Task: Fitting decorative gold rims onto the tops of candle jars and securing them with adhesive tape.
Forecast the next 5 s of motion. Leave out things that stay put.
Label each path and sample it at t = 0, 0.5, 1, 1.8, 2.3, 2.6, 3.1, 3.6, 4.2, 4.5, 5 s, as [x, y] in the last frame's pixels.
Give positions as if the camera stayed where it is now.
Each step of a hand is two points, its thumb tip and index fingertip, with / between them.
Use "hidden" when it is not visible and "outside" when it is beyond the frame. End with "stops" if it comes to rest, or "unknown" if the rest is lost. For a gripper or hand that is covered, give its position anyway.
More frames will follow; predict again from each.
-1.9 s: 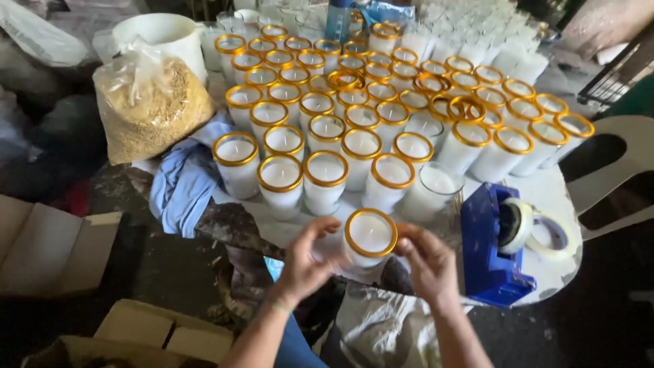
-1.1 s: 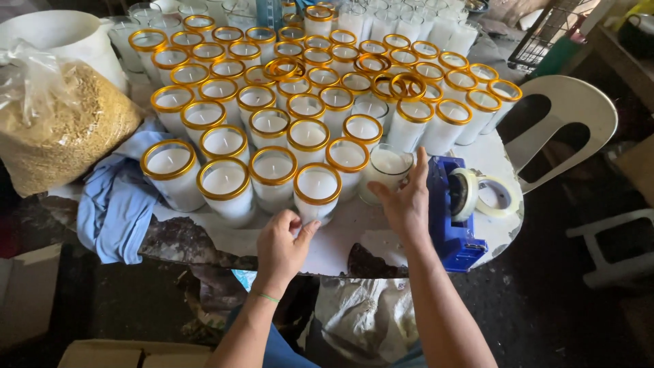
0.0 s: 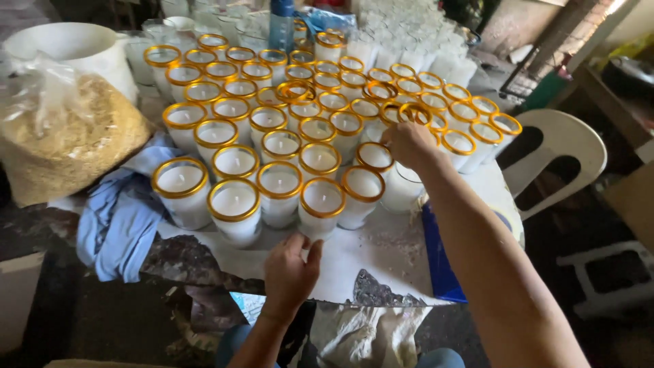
white candle in glass jar: [379, 135] [432, 111] [373, 264] [353, 260] [351, 259] [350, 257] [346, 255] [345, 255] [355, 269] [354, 267] [350, 271]
gold rim ring: [414, 112] [414, 112] [414, 112] [414, 112] [414, 112] [420, 117] [434, 116] [435, 117] [383, 253] [400, 244] [361, 270]
left hand: [319, 243]/[309, 252] [331, 251]/[315, 265] [340, 237]/[344, 249] [361, 291]/[344, 239] [348, 283]/[339, 238] [347, 285]/[330, 238] [344, 282]/[326, 238] [348, 277]/[323, 237] [355, 296]/[334, 252] [354, 299]/[331, 254] [351, 290]/[324, 253]
right hand: [402, 145]/[380, 142] [457, 114]/[457, 104] [386, 270]/[393, 274] [527, 255]/[528, 247] [423, 188]/[425, 177] [423, 132]/[420, 118] [427, 137]/[429, 129] [434, 143]/[430, 136] [390, 277]/[379, 277] [409, 265]/[403, 261] [357, 296]/[354, 301]

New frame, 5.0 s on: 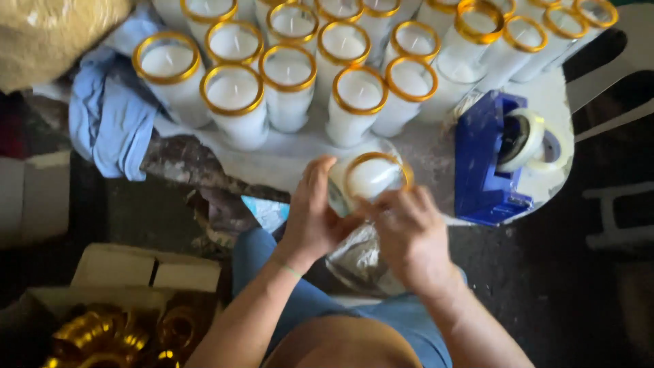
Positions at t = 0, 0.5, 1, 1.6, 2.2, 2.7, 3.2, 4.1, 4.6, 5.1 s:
white candle in glass jar: [364, 182] [366, 175] [376, 171] [367, 184] [361, 188] [347, 203] [343, 202] [332, 211] [345, 201] [380, 167]
gold rim ring: [377, 180] [386, 171] [474, 142] [433, 142] [398, 174] [427, 166] [436, 152] [419, 153] [440, 141] [396, 157]
left hand: [363, 202]/[336, 159] [368, 204]/[335, 159] [381, 199]/[354, 148] [368, 213]/[345, 164] [366, 221]/[332, 171] [369, 237]/[319, 182] [364, 245]/[317, 196] [303, 211]/[329, 218] [370, 245]/[369, 202] [399, 207]/[364, 132]
right hand: [369, 208]/[365, 213] [377, 202]/[367, 210] [464, 174]/[441, 165] [419, 171]/[413, 174] [400, 209]/[381, 213] [374, 231]/[369, 237] [423, 178]/[417, 181] [413, 178]/[398, 178] [427, 170]/[425, 164] [400, 179]/[395, 176]

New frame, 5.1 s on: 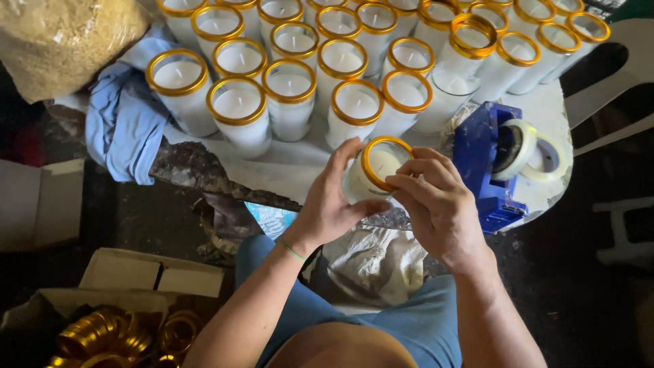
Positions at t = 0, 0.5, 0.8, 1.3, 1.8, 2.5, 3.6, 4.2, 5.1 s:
white candle in glass jar: [376, 174] [374, 175] [385, 177] [394, 176] [396, 180] [396, 180] [396, 180] [396, 180] [378, 183]
gold rim ring: [389, 164] [380, 168] [389, 170] [398, 169] [400, 171] [400, 171] [400, 171] [400, 171] [382, 176]
strip of clear tape: hidden hidden hidden hidden hidden [527, 319] [410, 235] [435, 230] [415, 180]
left hand: [392, 211]/[359, 140] [389, 204]/[370, 146] [400, 206]/[377, 148] [410, 200]/[390, 143] [407, 212]/[370, 142] [497, 212]/[509, 233] [352, 192]/[355, 187] [395, 208]/[374, 144] [387, 212]/[361, 140]
right hand: [393, 185]/[388, 181] [385, 190]/[379, 186] [406, 191]/[418, 154] [416, 190]/[429, 156] [460, 204]/[482, 172] outside [472, 255]/[481, 255] [467, 255]/[482, 246] [415, 205]/[414, 174]

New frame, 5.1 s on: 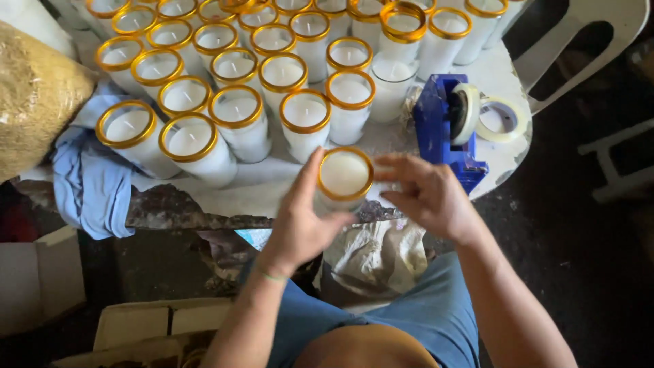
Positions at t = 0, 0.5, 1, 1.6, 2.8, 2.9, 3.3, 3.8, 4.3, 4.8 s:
white candle in glass jar: [343, 181] [338, 186] [331, 184] [327, 185] [341, 175] stops
gold rim ring: [344, 174] [340, 181] [331, 180] [328, 181] [343, 166] stops
strip of clear tape: [374, 171] [365, 164] [370, 191] [359, 176] hidden hidden hidden hidden hidden hidden
strip of clear tape: hidden hidden hidden hidden hidden [486, 136] [514, 312] [474, 196] [436, 208] [362, 225]
left hand: [357, 207]/[315, 145] [356, 222]/[329, 141] [357, 207]/[307, 149] [347, 216]/[319, 147] [426, 240]/[410, 191] [466, 252]/[462, 205] [480, 244]/[496, 218] [473, 259]/[471, 212] [441, 230]/[433, 206] [288, 192]/[291, 192]
right hand: [380, 195]/[371, 166] [375, 175]/[369, 164] [373, 202]/[377, 193] [351, 181]/[369, 161] [478, 146]/[488, 134] [483, 148]/[503, 131] [546, 349]/[552, 362] [478, 184]/[476, 166] [442, 221]/[439, 190] [423, 258]/[430, 216]

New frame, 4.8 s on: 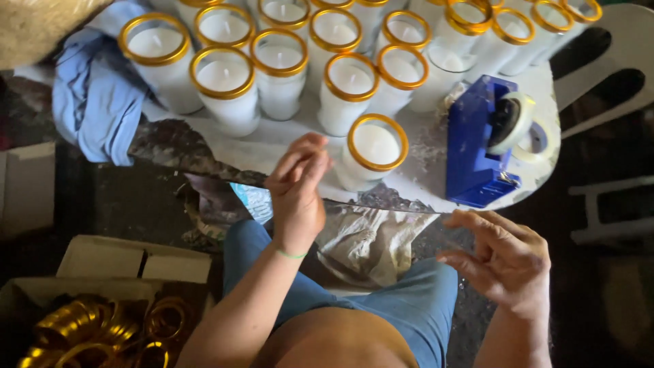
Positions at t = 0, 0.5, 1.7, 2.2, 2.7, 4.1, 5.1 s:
white candle in glass jar: [371, 152] [371, 152] [362, 154] [359, 163] [354, 163] [366, 170] [356, 163]
gold rim ring: [377, 142] [377, 142] [363, 151] [362, 159] [355, 159] [371, 164] [341, 158]
gold rim ring: [468, 13] [468, 13] [468, 13] [468, 13] [468, 13] [468, 13] [459, 136]
strip of clear tape: [388, 208] [394, 209] [390, 163] [390, 139] hidden hidden hidden
left hand: [320, 156]/[322, 157] [345, 124]/[341, 118] [377, 193]/[375, 113] [363, 197]/[393, 125] [370, 188]/[383, 134] [379, 198]/[360, 120] [367, 193]/[351, 116]
right hand: [440, 255]/[460, 214] [435, 232]/[449, 205] [396, 190]/[394, 160] [393, 161]/[387, 149] [401, 187]/[404, 189] [548, 132]/[556, 126] [477, 150]/[505, 117]

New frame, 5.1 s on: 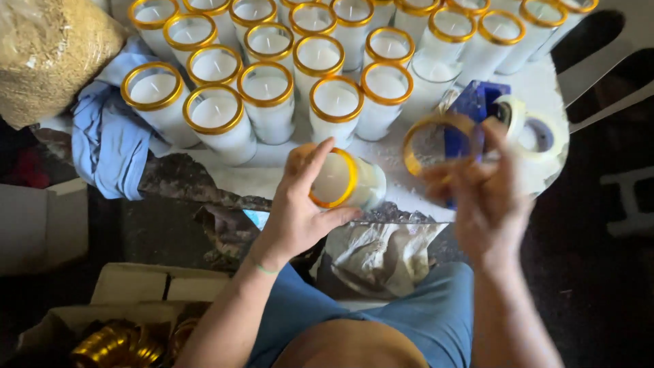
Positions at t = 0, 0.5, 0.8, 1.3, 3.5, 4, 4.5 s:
white candle in glass jar: [347, 181] [331, 188] [331, 190] [311, 194] [290, 136] stops
gold rim ring: [332, 178] [307, 197] [306, 202] [292, 203] [288, 123] stops
gold rim ring: [441, 149] [407, 160] [407, 157] [393, 160] [394, 167] [399, 165] [399, 167]
left hand: [358, 211]/[331, 140] [339, 220]/[294, 166] [336, 224]/[291, 173] [320, 221]/[276, 170] unknown
right hand: [461, 162]/[485, 127] [396, 187]/[439, 154] [384, 186]/[431, 154] [382, 188]/[413, 150] [398, 183]/[414, 144] [402, 183]/[417, 145] [401, 186]/[415, 149]

